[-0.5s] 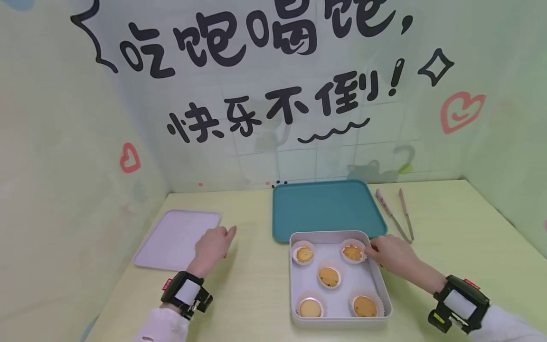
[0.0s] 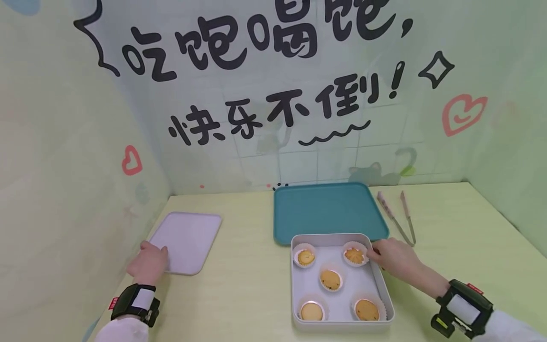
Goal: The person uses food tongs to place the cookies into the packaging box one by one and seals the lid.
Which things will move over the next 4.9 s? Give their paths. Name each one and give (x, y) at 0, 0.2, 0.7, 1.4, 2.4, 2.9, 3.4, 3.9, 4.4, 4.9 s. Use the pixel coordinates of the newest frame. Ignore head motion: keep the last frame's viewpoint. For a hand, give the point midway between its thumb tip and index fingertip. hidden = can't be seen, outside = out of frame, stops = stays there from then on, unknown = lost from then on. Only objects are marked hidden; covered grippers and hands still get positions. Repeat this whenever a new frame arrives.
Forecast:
pale lilac square box lid: (182, 242) (182, 242) (186, 242) (195, 230) (312, 216) (327, 219) (330, 223) (329, 202) (333, 228) (335, 241)
left hand: (158, 248) (150, 254) (149, 262) (165, 258) (267, 239) (282, 242) (283, 243) (283, 211) (285, 218) (292, 230)

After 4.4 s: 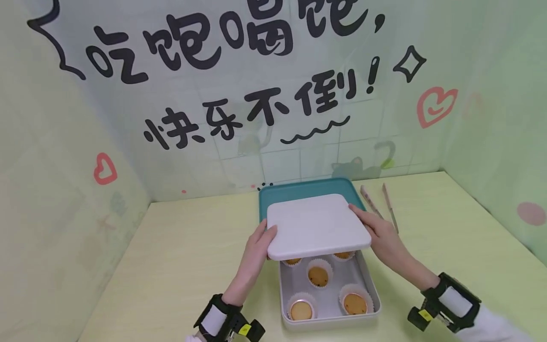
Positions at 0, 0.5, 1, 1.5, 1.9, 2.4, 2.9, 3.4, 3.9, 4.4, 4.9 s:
pale lilac square box lid: (317, 226) (320, 238) (323, 262) (325, 269) (325, 270) (325, 272) stops
left hand: (268, 219) (276, 231) (278, 252) (280, 257) (281, 258) (280, 258) (281, 261) (283, 267) (283, 270) (268, 243) (240, 179)
right hand: (346, 212) (346, 221) (347, 240) (346, 249) (346, 251) (345, 252) (345, 253) (347, 254) (347, 255) (353, 219) (347, 156)

